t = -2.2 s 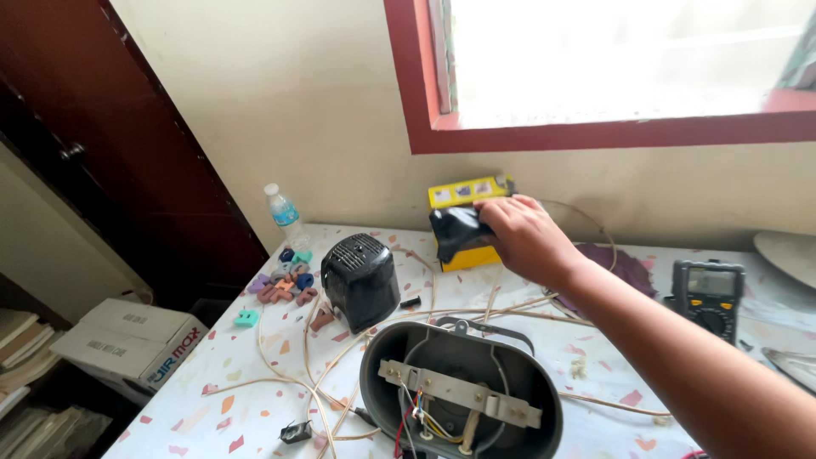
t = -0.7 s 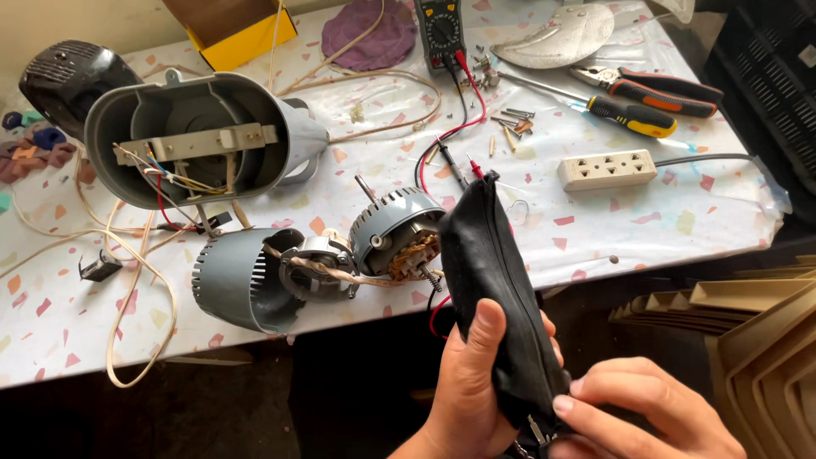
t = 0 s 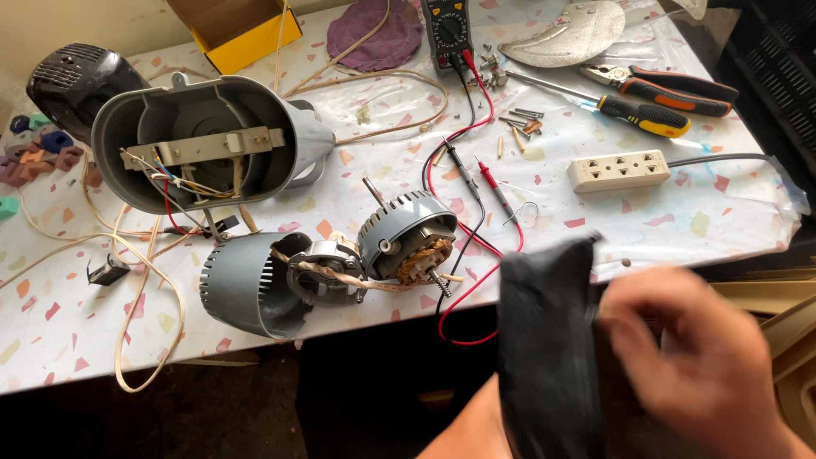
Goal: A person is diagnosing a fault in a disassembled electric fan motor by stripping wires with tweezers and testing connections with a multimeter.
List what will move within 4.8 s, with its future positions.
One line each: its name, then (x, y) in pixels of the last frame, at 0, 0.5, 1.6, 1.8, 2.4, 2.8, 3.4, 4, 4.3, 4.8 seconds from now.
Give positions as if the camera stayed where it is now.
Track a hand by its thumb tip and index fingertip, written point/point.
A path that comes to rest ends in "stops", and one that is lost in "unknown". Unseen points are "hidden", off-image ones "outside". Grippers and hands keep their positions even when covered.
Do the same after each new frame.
black zip pouch: (534, 340) (548, 358) (527, 335) (527, 335) (519, 327) (523, 325) (524, 331) (524, 333) (522, 332) (533, 341)
yellow T-7000 glue tube: hidden (568, 369) (548, 315) (546, 312) (539, 308) (544, 313) (535, 310) (531, 308) (532, 306) (531, 322)
dark thin tweezers: hidden hidden hidden hidden hidden (540, 352) (596, 373) hidden hidden hidden
right hand: (607, 316)/(610, 308) (599, 368)/(590, 334) (557, 360)/(564, 293) (553, 359)/(548, 310) (521, 375)/(542, 374) (563, 381)/(572, 386) (623, 409)/(630, 414) (583, 400)/(574, 385) (588, 381)/(574, 354) (607, 386)/(583, 330)

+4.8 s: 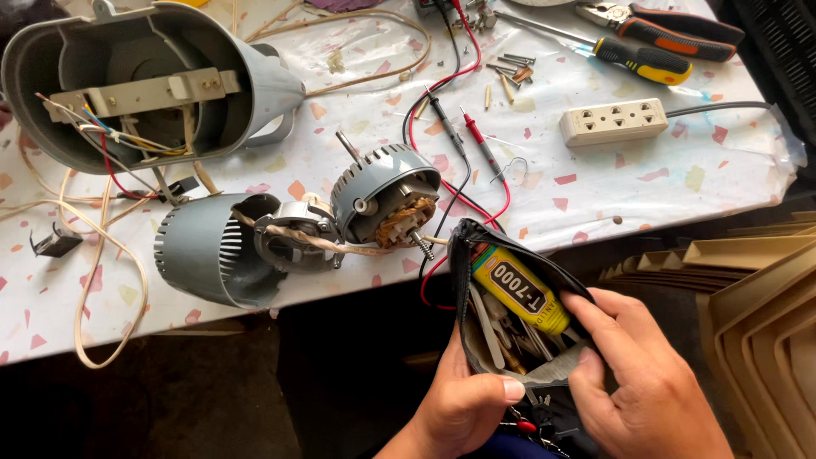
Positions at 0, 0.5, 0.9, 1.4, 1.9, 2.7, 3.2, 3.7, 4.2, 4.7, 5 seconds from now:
black zip pouch: (523, 309) (495, 319) (504, 312) (511, 323) (529, 323) (533, 345) (530, 335) (518, 331) (522, 337) (530, 339) (531, 341)
yellow T-7000 glue tube: (520, 289) (475, 318) (487, 314) (505, 323) (536, 336) (523, 360) (532, 360) (485, 366) stops
left hand: (521, 389)/(521, 294) (521, 332)/(517, 301) (509, 322)/(509, 289) (525, 354)/(524, 320) (530, 399)/(528, 294) (481, 325)/(529, 300) (501, 342)/(482, 276) (532, 378)/(498, 274) (496, 347)/(504, 286) (501, 353)/(472, 279) (497, 352)/(479, 281)
right hand: (598, 353)/(575, 296) (576, 383)/(531, 350) (584, 335)/(563, 297) (536, 301)/(536, 283) (553, 280)/(546, 274) (549, 319)/(551, 320) (548, 289)/(553, 310) (513, 327)/(517, 344) (516, 324)/(523, 330) (582, 345)/(551, 331) (568, 343)/(553, 331)

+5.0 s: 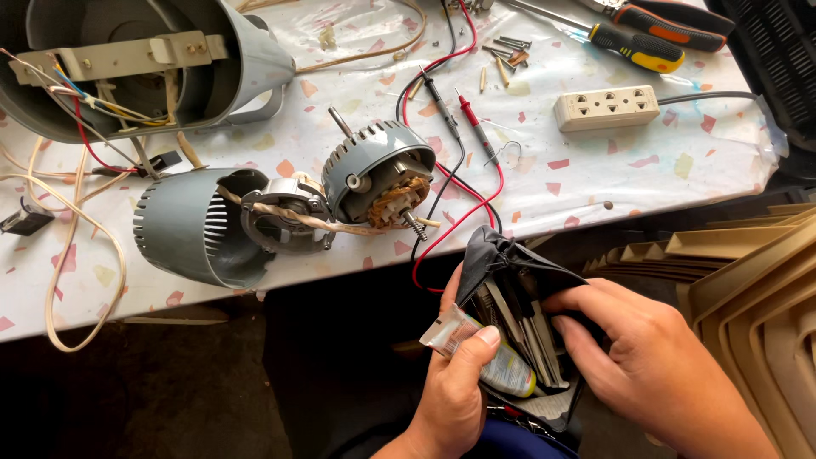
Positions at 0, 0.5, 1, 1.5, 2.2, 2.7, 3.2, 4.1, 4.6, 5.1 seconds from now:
black zip pouch: (525, 321) (530, 324) (504, 318) (516, 327) (520, 319) (521, 314) (541, 306) (549, 318) (539, 278) (521, 221)
yellow T-7000 glue tube: (479, 351) (487, 354) (483, 346) (474, 346) (488, 343) (494, 342) (501, 313) (497, 323) (489, 286) (501, 228)
silver metal tweezers: hidden hidden hidden hidden hidden hidden (541, 287) (638, 296) hidden hidden
left hand: (492, 331)/(474, 262) (498, 336)/(488, 271) (532, 340)/(527, 300) (517, 344)/(511, 318) (532, 345)/(512, 290) (526, 349)/(504, 275) (547, 323)/(535, 278) (537, 323)/(522, 306) (523, 254)/(527, 231) (457, 172)/(476, 145)
right hand: (562, 324)/(547, 312) (564, 325)/(554, 317) (566, 350)/(508, 327) (575, 328)/(541, 310) (527, 318)/(540, 312) (526, 304)/(531, 305) (548, 288)/(552, 301) (640, 332)/(660, 355) (587, 415)/(604, 298) (511, 356)/(546, 235)

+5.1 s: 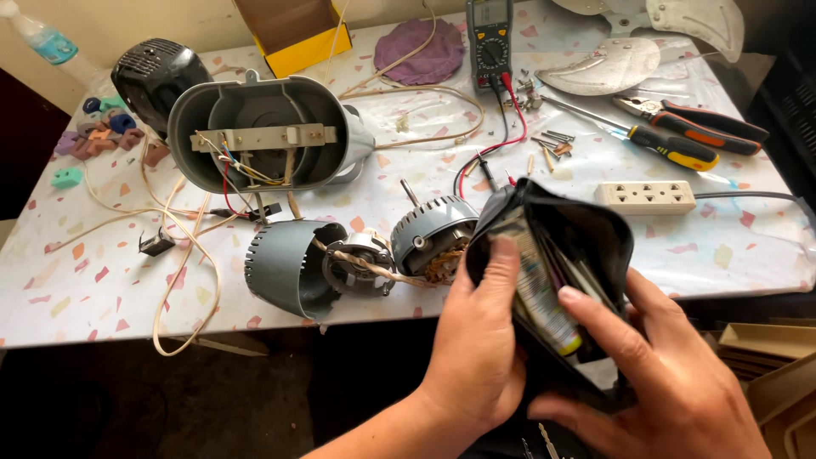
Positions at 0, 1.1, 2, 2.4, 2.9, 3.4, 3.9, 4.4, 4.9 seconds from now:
black zip pouch: (555, 283) outside (303, 18) stops
yellow T-7000 glue tube: (538, 287) outside hidden hidden hidden hidden hidden hidden hidden
silver metal tweezers: hidden hidden hidden hidden (509, 289) (491, 245) (492, 223) (442, 219) (467, 223)
fan motor with copper windings and grey end cap: (433, 240) (433, 240) (433, 240) (433, 240) (446, 236) (445, 222) (447, 219) (395, 228) (390, 232)
left hand: (504, 239)/(520, 219) (334, 183)/(334, 149) (289, 265)/(307, 250) (374, 359)/(378, 325) (409, 254)/(405, 224) (411, 208)/(424, 174) (421, 198)/(428, 162) (374, 205)/(374, 170) (369, 209)/(366, 172)
right hand: (542, 403)/(575, 296) outside (342, 12)/(365, 26) (471, 173)/(447, 168) (505, 308)/(505, 279) (496, 255)/(488, 235) (499, 231)/(492, 213) (457, 226)/(442, 213) (470, 230)/(468, 213)

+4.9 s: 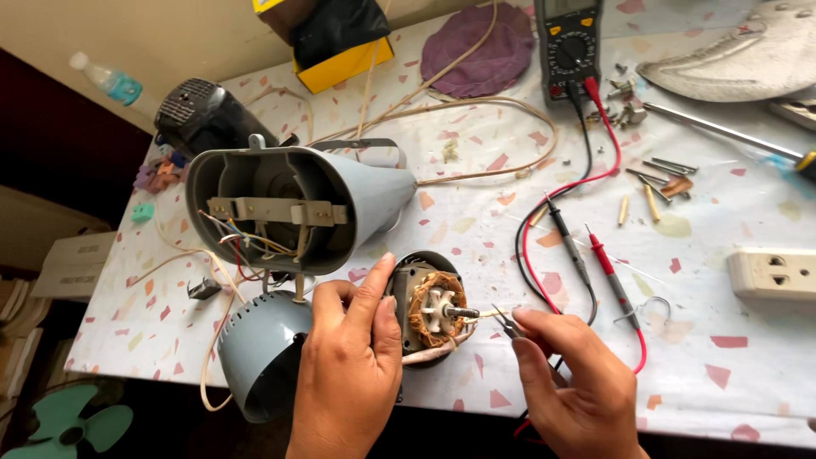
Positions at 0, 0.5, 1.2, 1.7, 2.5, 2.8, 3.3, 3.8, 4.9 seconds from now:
silver metal tweezers: (516, 334) (585, 338) (549, 326) (535, 326) (547, 341) (543, 343) (572, 329) (513, 343) (532, 335)
left hand: (387, 307)/(386, 256) (433, 351)/(385, 257) (436, 347)/(382, 249) (438, 348)/(387, 251) (437, 349)/(386, 252) (438, 352)/(386, 253) (440, 365)/(399, 262) (421, 353)/(379, 256) (423, 352)/(389, 253)
right hand: (522, 343)/(519, 321) (594, 367)/(577, 300) (516, 337)/(537, 316) (510, 332)/(522, 319) (519, 348)/(535, 337) (518, 352)/(530, 342) (546, 332)/(552, 319) (484, 346)/(474, 333) (499, 337)/(499, 332)

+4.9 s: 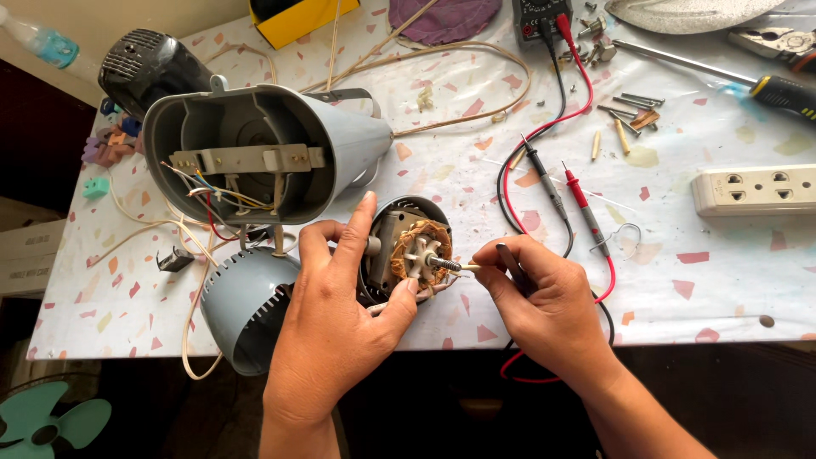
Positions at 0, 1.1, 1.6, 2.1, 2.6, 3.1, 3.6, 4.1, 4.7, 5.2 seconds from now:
silver metal tweezers: (513, 266) (519, 254) (521, 270) (516, 276) (524, 275) (531, 277) (518, 299) (512, 298) (502, 296) (490, 290)
fan motor with copper windings and grey end cap: (409, 252) (399, 248) (359, 257) (345, 261) (362, 255) (389, 253) (405, 254) (403, 254) (394, 256) (387, 259)
left hand: (408, 289)/(367, 193) (405, 284)/(361, 194) (377, 291)/(337, 200) (362, 299)/(330, 203) (381, 296)/(342, 200) (401, 290)/(358, 199) (404, 294)/(365, 196) (400, 296)/(366, 199) (394, 296)/(359, 202) (389, 297)/(357, 203)
right hand: (481, 272)/(481, 266) (491, 269)/(495, 268) (495, 282)/(495, 271) (497, 293)/(498, 272) (494, 291)/(497, 274) (510, 290)/(503, 270) (480, 294)/(475, 282) (482, 293)/(478, 290) (471, 301)/(467, 287) (465, 289)/(464, 297)

